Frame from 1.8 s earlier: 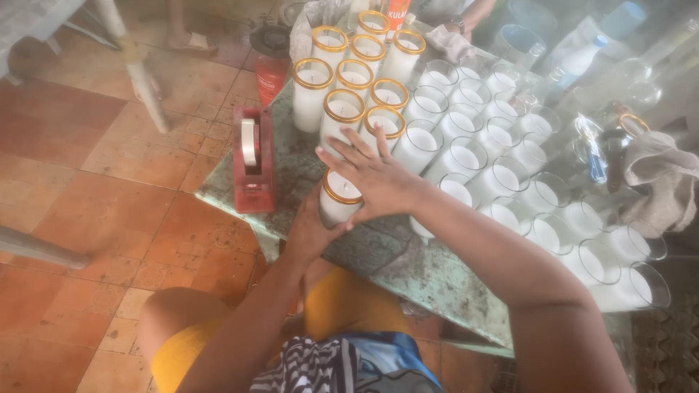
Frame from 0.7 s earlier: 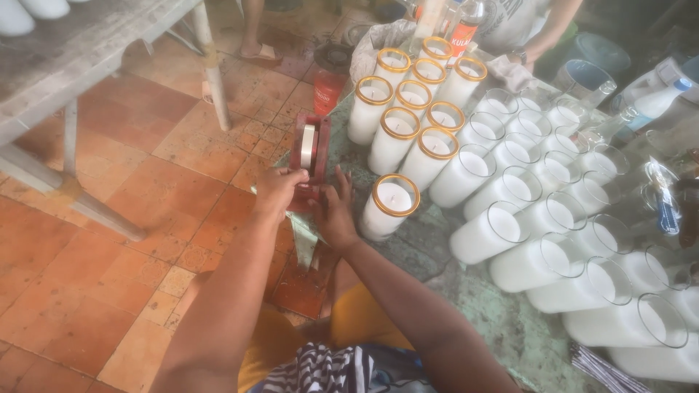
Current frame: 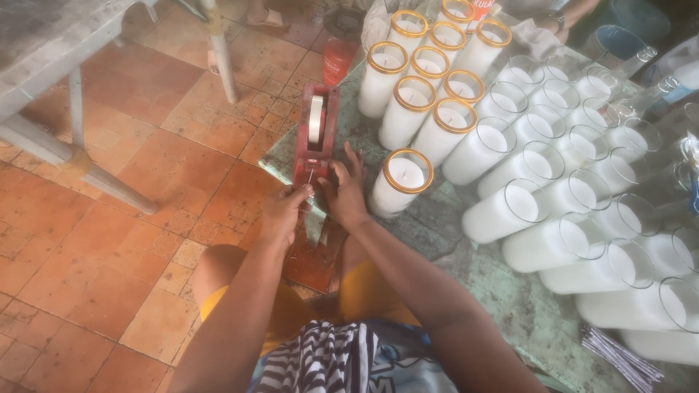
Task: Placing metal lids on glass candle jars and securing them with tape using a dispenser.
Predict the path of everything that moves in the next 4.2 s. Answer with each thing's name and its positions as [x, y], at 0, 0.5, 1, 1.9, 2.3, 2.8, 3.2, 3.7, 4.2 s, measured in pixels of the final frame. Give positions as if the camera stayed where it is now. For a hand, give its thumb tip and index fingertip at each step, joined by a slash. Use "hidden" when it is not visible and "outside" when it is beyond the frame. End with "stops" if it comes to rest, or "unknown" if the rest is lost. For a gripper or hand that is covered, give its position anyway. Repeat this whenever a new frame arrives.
left hand: [311, 188]/[309, 191] [336, 197]/[335, 203] [383, 222]/[373, 227] [393, 201]/[381, 195] [388, 206]/[381, 199] [389, 193]/[377, 194] [390, 193]/[379, 192] [389, 195]/[379, 195] [393, 204]/[383, 202]
right hand: [320, 179]/[327, 165] [349, 245]/[350, 222] [399, 221]/[403, 211] [411, 202]/[421, 183] [411, 203]/[415, 188] [410, 198]/[426, 182] [412, 197]/[425, 180] [412, 199]/[409, 189] [417, 201]/[410, 189]

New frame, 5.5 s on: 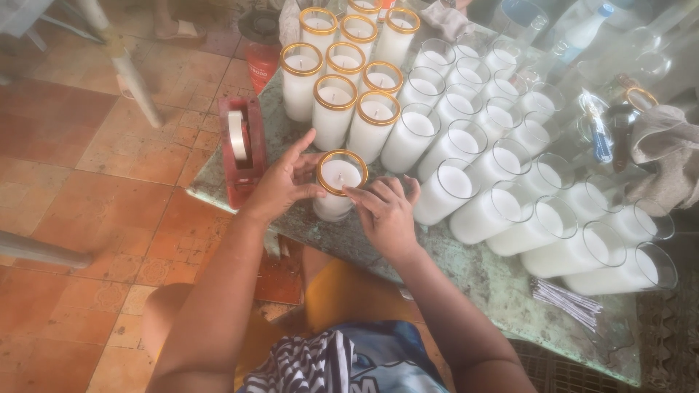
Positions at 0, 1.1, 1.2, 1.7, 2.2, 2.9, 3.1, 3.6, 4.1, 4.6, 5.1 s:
white glass candle jar with gold rim: [339, 183] [340, 179] [341, 180] [339, 182] [340, 186] [333, 196] [328, 197] [340, 185] stops
left hand: [331, 199]/[312, 130] [338, 189]/[332, 153] [335, 189]/[331, 156] [281, 171]/[288, 149] [356, 151]/[365, 129] [206, 161]/[211, 154] [229, 166]/[221, 158] [244, 160]/[237, 170] [243, 159]/[238, 165] [248, 197]/[245, 207] [259, 197]/[264, 202]
right hand: [356, 196]/[345, 190] [350, 188]/[348, 154] [353, 188]/[349, 158] [364, 187]/[359, 154] [327, 215]/[361, 156] [327, 204]/[307, 165] [322, 216]/[305, 156] [261, 200]/[272, 162] [258, 192]/[266, 160] [260, 194]/[264, 163] [270, 210]/[271, 181]

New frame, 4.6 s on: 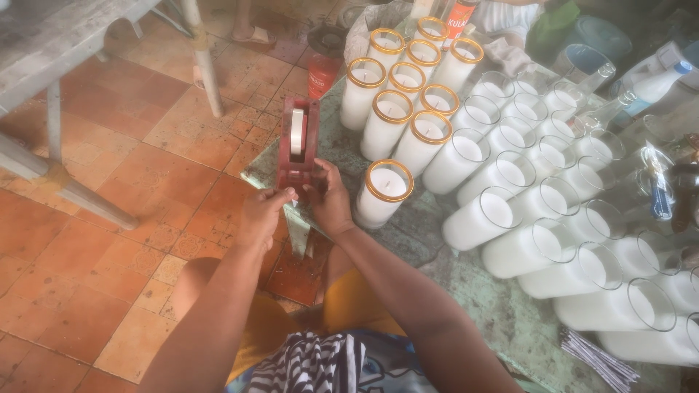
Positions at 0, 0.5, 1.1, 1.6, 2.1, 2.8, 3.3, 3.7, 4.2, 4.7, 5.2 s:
left hand: [295, 188]/[291, 197] [304, 191]/[307, 196] [332, 226]/[328, 230] [371, 214]/[359, 212] [375, 206]/[361, 204] [376, 203]/[360, 204] [384, 204]/[362, 164] [383, 207]/[374, 146] [382, 210]/[382, 162] [356, 193]/[377, 157] [406, 215]/[360, 147]
right hand: [306, 187]/[316, 160] [313, 204]/[320, 177] [373, 245]/[405, 207] [373, 233]/[367, 179] [370, 232]/[367, 179] [376, 223]/[368, 179] [377, 225]/[370, 182] [377, 232]/[372, 191] [387, 214]/[407, 171] [405, 220]/[407, 165] [371, 236]/[410, 171]

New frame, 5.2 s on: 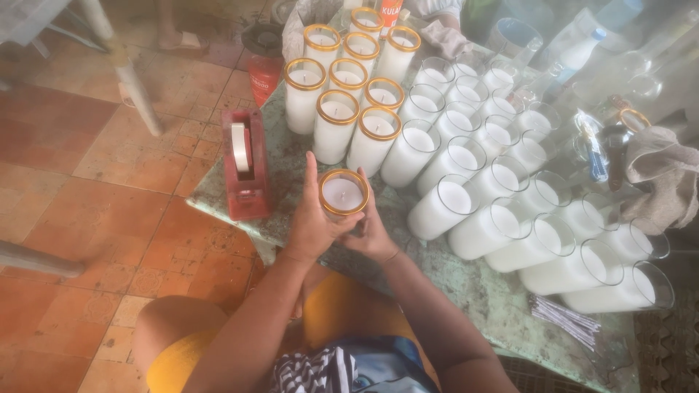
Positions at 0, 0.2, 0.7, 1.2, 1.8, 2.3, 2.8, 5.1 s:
white glass candle jar with gold rim: [343, 198] [342, 198] [343, 205] [337, 204] [334, 208] [334, 208] [341, 200] [393, 71]
white glass candle jar with gold rim: [399, 51] [399, 51] [399, 51] [399, 51] [399, 51] [399, 51] [399, 51] [405, 35]
left hand: [364, 216]/[306, 154] [364, 212]/[302, 158] [340, 225]/[298, 153] [313, 211]/[291, 177] outside outside/[468, 392] [385, 210]/[383, 169] [409, 58]/[412, 35]
right hand: [334, 242]/[362, 170] [335, 231]/[365, 170] [332, 236]/[361, 167] [358, 211]/[368, 172] [229, 322]/[215, 313] [234, 308]/[216, 303] [276, 313]/[256, 296] unknown

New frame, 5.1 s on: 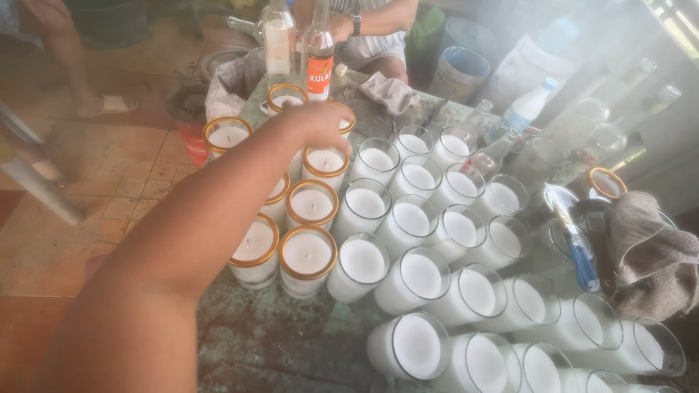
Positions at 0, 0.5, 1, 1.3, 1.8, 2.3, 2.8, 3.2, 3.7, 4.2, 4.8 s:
white glass candle jar with gold rim: [340, 121] [341, 123] [356, 103] outside outside outside stops
left hand: [348, 151]/[350, 117] [345, 142]/[353, 98] [353, 125]/[418, 45] outside/[355, 328] outside/[313, 359] [44, 392]/[47, 382] [117, 378]/[119, 371] outside outside outside outside

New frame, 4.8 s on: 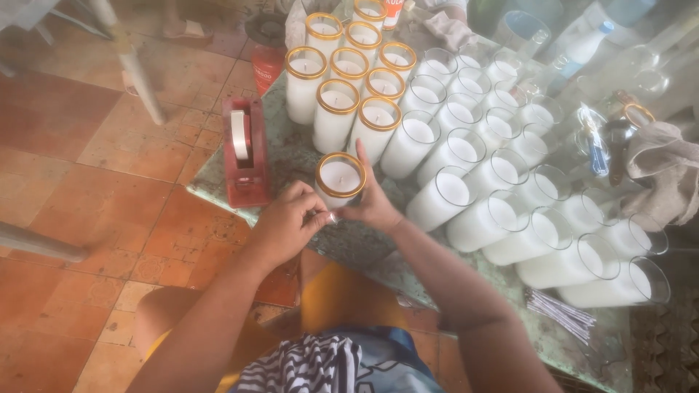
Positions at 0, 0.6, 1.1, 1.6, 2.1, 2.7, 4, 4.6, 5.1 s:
left hand: [329, 216]/[320, 218] [319, 214]/[308, 211] [326, 207]/[311, 205] [331, 201]/[303, 207] [339, 210]/[324, 174] [328, 201]/[317, 167] [326, 199]/[326, 163] [315, 184]/[320, 160] [372, 184]/[346, 156]
right hand: [329, 216]/[361, 141] [329, 240]/[312, 179] [321, 233]/[309, 182] [325, 227]/[311, 184] [329, 232]/[313, 194] [325, 210]/[356, 153] [343, 210]/[348, 160] [343, 206]/[348, 157] [330, 223]/[356, 167]

